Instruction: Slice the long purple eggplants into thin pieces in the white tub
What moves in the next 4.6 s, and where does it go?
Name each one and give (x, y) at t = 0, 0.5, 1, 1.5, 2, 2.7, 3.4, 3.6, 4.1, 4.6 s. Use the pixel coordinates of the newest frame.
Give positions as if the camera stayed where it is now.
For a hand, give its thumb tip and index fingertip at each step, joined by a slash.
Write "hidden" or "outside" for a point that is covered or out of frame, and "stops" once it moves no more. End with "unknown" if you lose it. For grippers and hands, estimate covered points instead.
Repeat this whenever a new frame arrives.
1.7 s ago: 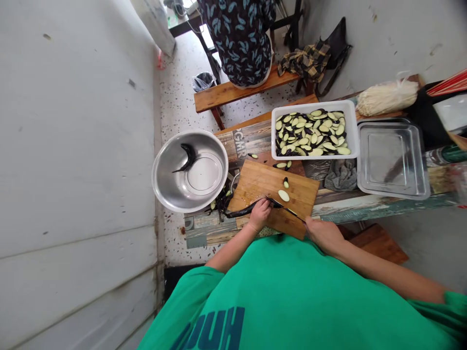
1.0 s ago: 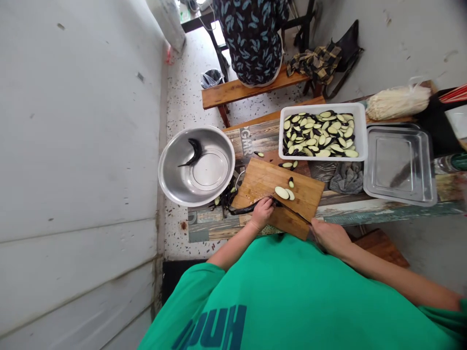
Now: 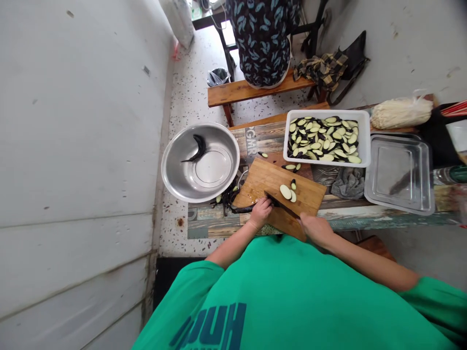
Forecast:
black cleaver: (284, 207) (285, 193) (294, 210) (287, 195) (289, 206) (290, 207) (278, 204) (281, 208) (277, 194) (281, 198)
left hand: (273, 207)/(274, 209) (270, 205)/(270, 202) (276, 205)/(277, 206) (276, 206)/(277, 203) (274, 206)/(277, 207) (272, 207)/(273, 210) (269, 208)/(269, 209) (269, 209)/(269, 212) (264, 209)/(265, 206) (261, 204)/(263, 200)
right hand: (297, 221)/(302, 223) (299, 206)/(303, 206) (313, 228)/(318, 230) (299, 211)/(304, 212) (304, 219)/(308, 220) (307, 221)/(312, 222) (296, 217)/(300, 216) (301, 220)/(306, 220) (288, 207)/(294, 208) (295, 210)/(301, 209)

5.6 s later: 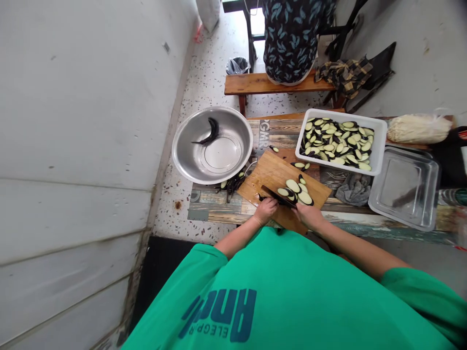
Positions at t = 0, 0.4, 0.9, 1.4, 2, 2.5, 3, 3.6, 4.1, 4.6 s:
black cleaver: (279, 197) (288, 203) (274, 195) (284, 196) (291, 201) (280, 189) (284, 199) (272, 190) (281, 197) (281, 202)
left hand: (278, 206)/(278, 207) (277, 206)/(276, 207) (275, 207)/(276, 206) (275, 199)/(273, 200) (274, 198)/(273, 201) (272, 198)/(274, 197) (271, 199)/(271, 201) (271, 200)/(272, 201) (266, 202)/(265, 197) (261, 198)/(262, 200)
right hand: (293, 209)/(299, 210) (304, 217)/(309, 218) (286, 207)/(291, 208) (299, 209)/(304, 208) (308, 215)/(313, 216) (291, 203)/(296, 203) (299, 212)/(305, 212) (284, 203)/(289, 203) (294, 212)/(299, 212) (294, 217)/(300, 218)

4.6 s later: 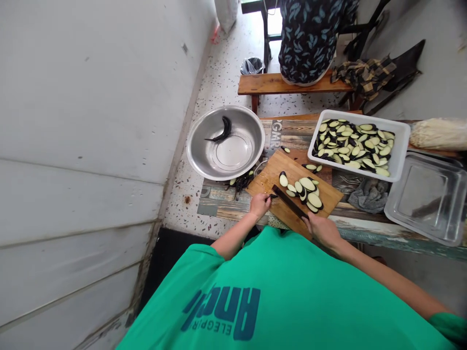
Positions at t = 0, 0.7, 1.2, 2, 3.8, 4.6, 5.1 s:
black cleaver: (290, 203) (291, 206) (293, 206) (302, 193) (318, 205) (373, 149) (361, 187)
long purple eggplant: (271, 196) (272, 196) (271, 196) (245, 189) hidden hidden hidden
bunch of eggplant slices: (304, 192) (304, 192) (304, 192) (304, 192) (307, 190) (354, 146) hidden
left hand: (269, 198)/(270, 200) (268, 198)/(271, 200) (270, 197)/(270, 200) (245, 190)/(248, 187) (318, 202)/(311, 181) (360, 139)/(352, 126) (328, 151)/(329, 144)
right hand: (302, 219)/(308, 221) (311, 223)/(308, 220) (313, 223)/(312, 222) (309, 209)/(310, 213) (314, 216)/(316, 229) (371, 164)/(367, 173) unknown

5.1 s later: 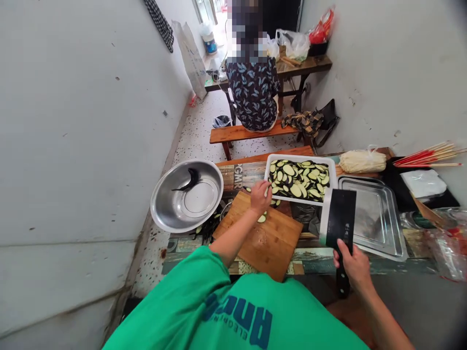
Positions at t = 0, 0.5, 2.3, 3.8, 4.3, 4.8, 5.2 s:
black cleaver: (304, 219) (307, 251) hidden hidden hidden hidden (278, 246)
curved purple eggplant: (193, 180) (193, 180) (193, 180) (191, 179) (201, 182) (230, 191) (255, 228)
left hand: (273, 191)/(273, 184) (264, 216)/(269, 212) (287, 193)/(295, 184) (190, 185)/(189, 181) (190, 183)/(193, 183) (212, 200)/(216, 188) (246, 234)/(250, 224)

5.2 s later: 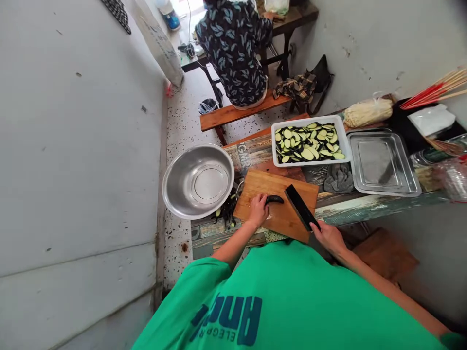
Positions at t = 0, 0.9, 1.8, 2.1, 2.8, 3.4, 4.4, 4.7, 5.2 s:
black cleaver: (301, 207) (294, 210) (283, 201) (293, 209) (278, 199) (293, 205) (291, 197) (295, 207) (286, 195)
curved purple eggplant: (272, 198) (282, 197) (279, 196) (275, 198) (273, 198) (277, 199) (276, 200) (274, 200) (271, 202)
left hand: (267, 205)/(268, 195) (279, 201)/(279, 205) (279, 202)/(279, 205) (277, 202)/(277, 205) (276, 203)/(278, 204) (277, 204)/(278, 207) (277, 205)/(277, 207) (276, 205)/(277, 209) (273, 207)/(272, 205)
right hand: (312, 224)/(313, 229) (310, 223)/(308, 223) (298, 213)/(300, 213) (307, 221)/(309, 222) (296, 211)/(299, 211) (309, 219)/(313, 221) (304, 210)/(309, 212) (311, 217)/(314, 217) (301, 207)/(305, 207)

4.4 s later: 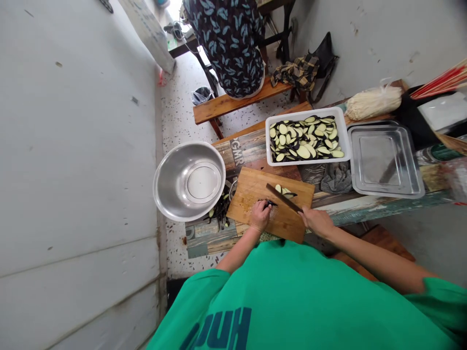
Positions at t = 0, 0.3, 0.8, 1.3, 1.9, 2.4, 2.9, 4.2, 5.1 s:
black cleaver: (285, 198) (289, 209) (280, 196) (292, 212) (292, 211) (288, 215) (289, 215) (289, 214) (287, 212)
right hand: (298, 213)/(303, 213) (305, 220)/(309, 219) (294, 209)/(299, 209) (310, 225)/(315, 226) (305, 221)/(311, 220) (309, 226)/(310, 226) (306, 227)/(307, 225) (313, 222)/(311, 221) (305, 224)/(310, 224)

